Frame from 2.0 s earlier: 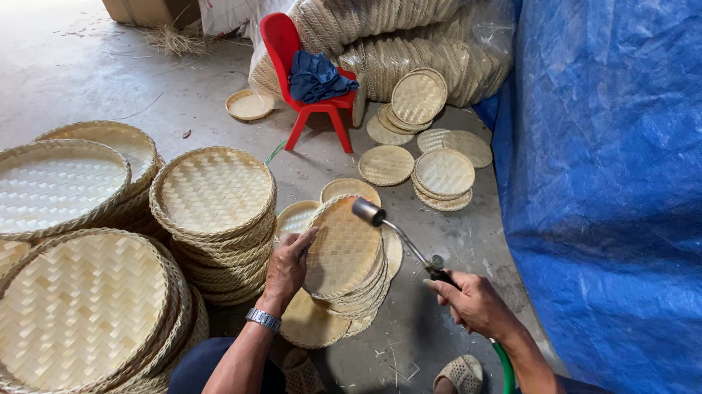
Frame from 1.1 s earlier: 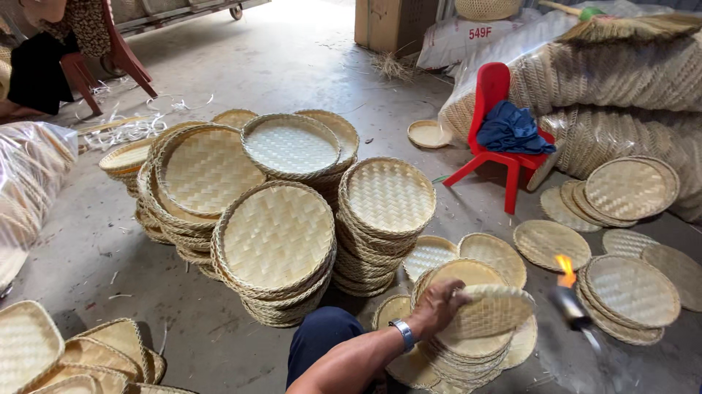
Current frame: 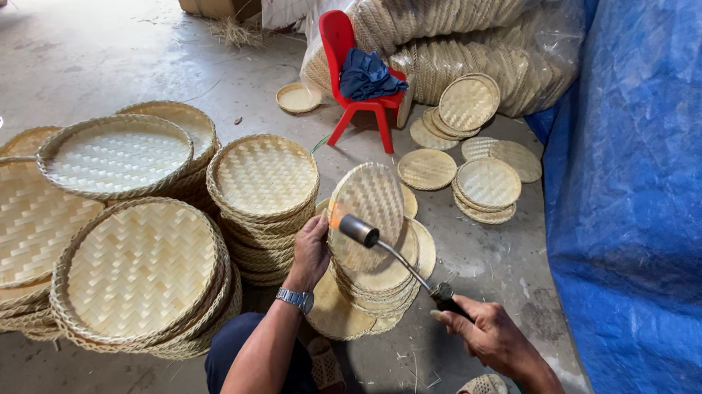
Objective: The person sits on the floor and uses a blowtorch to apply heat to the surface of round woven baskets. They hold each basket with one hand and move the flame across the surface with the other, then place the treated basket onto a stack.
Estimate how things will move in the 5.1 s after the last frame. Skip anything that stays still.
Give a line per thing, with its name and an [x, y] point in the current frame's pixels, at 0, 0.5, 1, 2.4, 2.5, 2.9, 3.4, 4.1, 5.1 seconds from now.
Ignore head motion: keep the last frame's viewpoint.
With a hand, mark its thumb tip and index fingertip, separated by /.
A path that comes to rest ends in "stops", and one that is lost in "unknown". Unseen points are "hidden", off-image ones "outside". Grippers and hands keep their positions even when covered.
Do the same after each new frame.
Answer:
gas blowtorch: [404, 263] [423, 251] [464, 224] [426, 278] [441, 277] [484, 252] [429, 235] [498, 235] [486, 223]
round woven bamboo tray: [367, 217] [355, 215] [359, 212] [342, 195] [341, 194] [355, 209] [373, 233] [373, 212] [259, 168]
left hand: [322, 217]/[331, 214] [311, 212]/[320, 207] [298, 209]/[307, 202] [283, 206]/[293, 196] [281, 207]/[291, 198] [290, 206]/[302, 198] [331, 214]/[342, 208] [371, 231]/[369, 227] [356, 249]/[342, 227]
right hand: [444, 310]/[448, 317] [462, 307]/[462, 309] [504, 272]/[518, 296] [481, 326]/[480, 337] [485, 323]/[485, 337] [521, 302]/[526, 326] [479, 282]/[488, 298] [532, 286]/[528, 281] [509, 271]/[515, 287]

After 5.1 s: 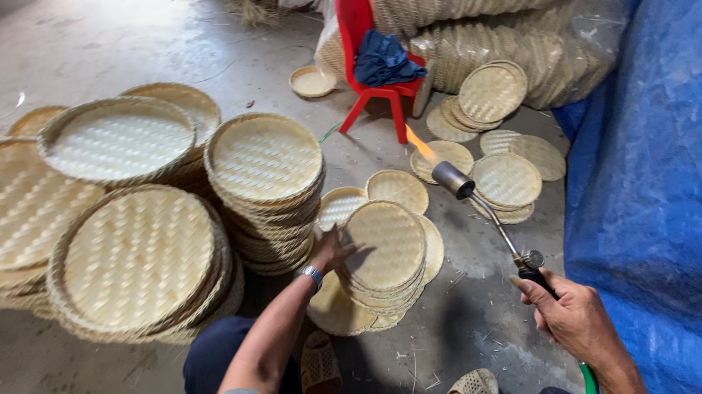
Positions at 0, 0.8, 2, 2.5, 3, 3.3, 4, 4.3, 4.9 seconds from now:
gas blowtorch: [499, 228] [503, 246] hidden [528, 267] [519, 246] [526, 252] [470, 276] [483, 262] [495, 255]
round woven bamboo tray: [397, 193] [397, 193] [397, 193] [392, 189] [433, 262] [419, 241] [382, 178] [380, 184] [386, 196]
short stack of woven trays: [383, 260] [431, 261] [442, 281] stops
left hand: [361, 244]/[348, 221] [417, 277]/[403, 268] [381, 232]/[384, 216] [383, 207]/[377, 201] [400, 269]/[388, 262] [383, 253]/[371, 248] [349, 212]/[341, 205] [347, 216]/[342, 210] [341, 216]/[335, 202]
right hand: [521, 280]/[526, 297] [526, 306]/[526, 313] unknown

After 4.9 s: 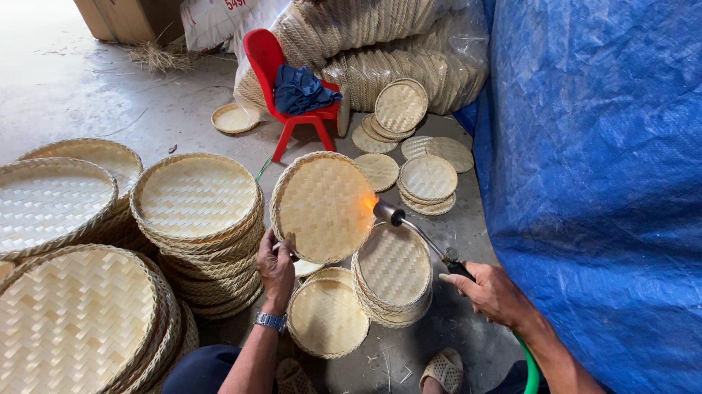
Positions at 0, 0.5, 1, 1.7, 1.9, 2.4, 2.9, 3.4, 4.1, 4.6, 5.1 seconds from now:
gas blowtorch: [427, 239] [430, 231] [398, 219] [385, 226] [394, 221] [416, 233] [394, 245] [424, 200] [397, 190] [382, 238] [380, 230]
round woven bamboo tray: [324, 208] [329, 222] [339, 234] [326, 236] [328, 236] [329, 228] [329, 213] [362, 244] [379, 285] [354, 251] [332, 235]
left hand: [288, 236]/[279, 226] [284, 237]/[278, 226] [293, 240]/[289, 226] [288, 237]/[285, 223] [286, 238]/[285, 224] [285, 238]/[280, 227] [300, 242]/[290, 238] [344, 296]/[333, 280] [323, 268]/[326, 250] [313, 258]/[314, 254] [301, 258]/[297, 247]
right hand: [447, 277]/[463, 294] [451, 269]/[467, 288] [424, 256]/[438, 272] [414, 265]/[415, 266] [416, 262]/[424, 266] [437, 274]/[442, 283] [415, 294]/[420, 306] [409, 256]/[422, 255] [418, 249]/[423, 239] [411, 277]/[416, 271] [396, 279]/[399, 274]

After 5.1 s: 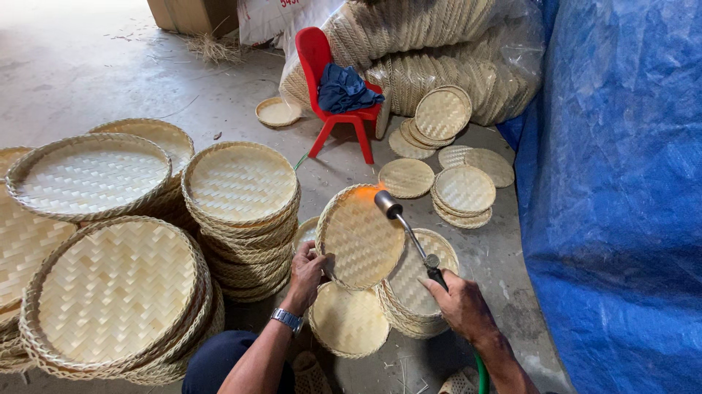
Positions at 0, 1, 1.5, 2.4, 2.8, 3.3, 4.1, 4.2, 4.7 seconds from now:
gas blowtorch: [412, 238] [410, 270] [407, 256] [428, 243] [438, 232] [443, 236] [417, 265] [427, 261] [455, 215]
round woven bamboo tray: [361, 236] [330, 198] [337, 204] [336, 203] [342, 212] [345, 226] [350, 240] [349, 240] [363, 245]
left hand: [329, 255]/[326, 243] [306, 235]/[297, 230] [310, 236]/[303, 231] [308, 235]/[301, 229] [309, 235]/[306, 228] [308, 234]/[305, 232] [306, 231]/[308, 227] [307, 230]/[309, 227] [312, 238]/[308, 221]
right hand: [423, 289]/[427, 284] [438, 308]/[443, 305] [435, 290]/[440, 292] [449, 287]/[458, 285] [457, 267]/[472, 280] [461, 269]/[480, 288] [452, 297]/[457, 293] [454, 291]/[459, 290] [454, 265]/[464, 275]

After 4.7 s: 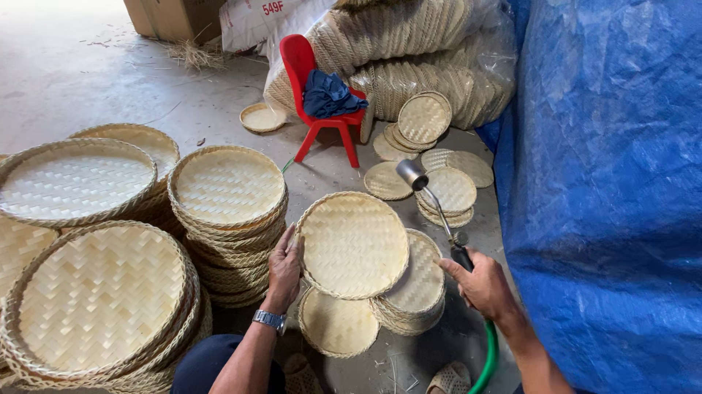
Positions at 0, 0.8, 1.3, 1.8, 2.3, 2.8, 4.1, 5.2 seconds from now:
gas blowtorch: [440, 212] [435, 196] [454, 214] [444, 238] [428, 234] [438, 241] [454, 208] [417, 208]
round woven bamboo tray: [352, 245] [393, 252] [369, 258] [329, 222] [339, 218] [328, 201] [333, 207] [419, 304]
left hand: [301, 239]/[297, 224] [377, 295]/[376, 279] [343, 265]/[345, 261] [304, 229]/[307, 224] [284, 220]/[291, 215] [273, 213]/[277, 202] [273, 221]/[278, 208] [391, 273]/[390, 247]
right hand: [441, 260]/[451, 269] [436, 234]/[438, 247] [469, 264]/[474, 277] [480, 283]/[490, 300] [468, 281]/[478, 298] [469, 290]/[479, 307] [453, 269]/[460, 274] [439, 267]/[440, 263]

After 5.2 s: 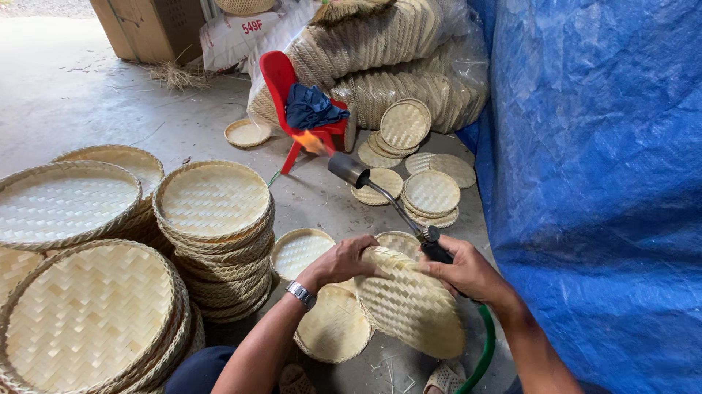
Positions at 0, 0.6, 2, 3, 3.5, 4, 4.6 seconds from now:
gas blowtorch: [399, 208] [412, 243] [416, 264] [434, 249] [414, 263] [448, 224] [461, 225]
round woven bamboo tray: [408, 301] [339, 244] [309, 207] [315, 228] [326, 234] [337, 281] [334, 228]
left hand: [379, 273]/[378, 248] [313, 242]/[319, 245] [246, 222]/[260, 217] [257, 217]/[272, 220] [295, 232]/[304, 229] [359, 302]/[356, 299] [348, 258]/[350, 259]
right hand: [424, 264]/[426, 260] [439, 287]/[445, 304] [452, 301]/[462, 319] [468, 290]/[475, 311] [452, 297]/[457, 312] [469, 263]/[475, 281] [487, 276]/[489, 281]

